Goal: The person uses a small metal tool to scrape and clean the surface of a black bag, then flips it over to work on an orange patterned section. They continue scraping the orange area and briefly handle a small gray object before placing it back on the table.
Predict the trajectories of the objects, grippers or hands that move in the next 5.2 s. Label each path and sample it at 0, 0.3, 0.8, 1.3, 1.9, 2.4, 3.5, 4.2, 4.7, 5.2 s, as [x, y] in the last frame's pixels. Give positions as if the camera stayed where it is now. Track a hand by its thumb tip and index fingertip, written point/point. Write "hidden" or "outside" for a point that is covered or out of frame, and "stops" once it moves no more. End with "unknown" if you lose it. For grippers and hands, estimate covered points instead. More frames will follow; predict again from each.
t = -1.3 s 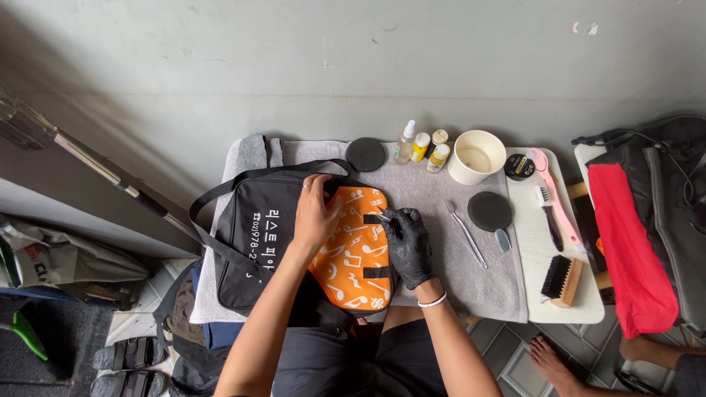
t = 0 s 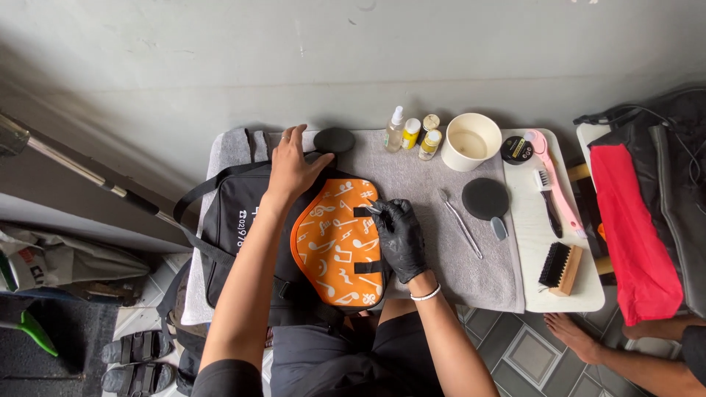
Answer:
small metal snips: [375, 211] [373, 208] [371, 213] [440, 246] [525, 290] [530, 279] [376, 273] [377, 304] [514, 253] [506, 251]
small gray cap: [499, 228] [499, 228] [499, 228] [499, 228] [489, 239] [479, 251] [364, 273] [363, 300] [509, 239] [504, 236]
left hand: [329, 162]/[303, 128] [298, 188]/[279, 164] [362, 265]/[349, 240] [372, 259]/[362, 234] [492, 231]/[498, 230] [472, 255]/[482, 249] [359, 271]/[367, 267] [370, 308]/[363, 295] [320, 288]/[323, 289] [332, 294]/[334, 291]
right hand: [372, 212]/[374, 203] [373, 212]/[375, 202] [371, 213]/[371, 204] [431, 244]/[434, 232] [516, 292]/[526, 283] [525, 284]/[536, 272] [374, 280]/[371, 263] [390, 308]/[386, 292] [516, 250]/[515, 233] [505, 252]/[508, 227]

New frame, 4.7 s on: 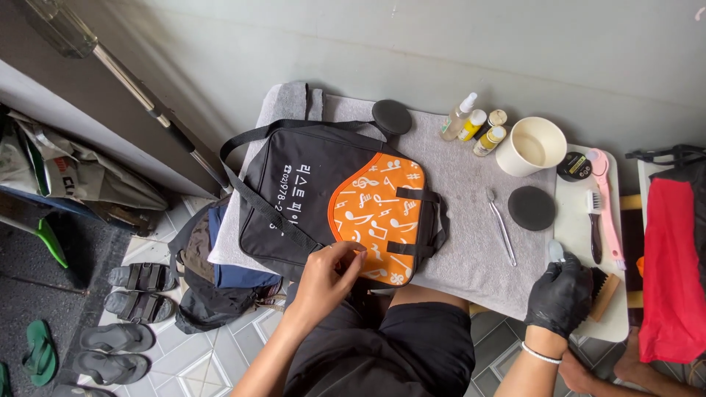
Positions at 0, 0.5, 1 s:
left hand: [364, 256]/[365, 258] [376, 264]/[377, 261] [368, 261]/[363, 240]
right hand: [556, 265]/[560, 248] [545, 264]/[556, 240] [422, 255]/[437, 236]

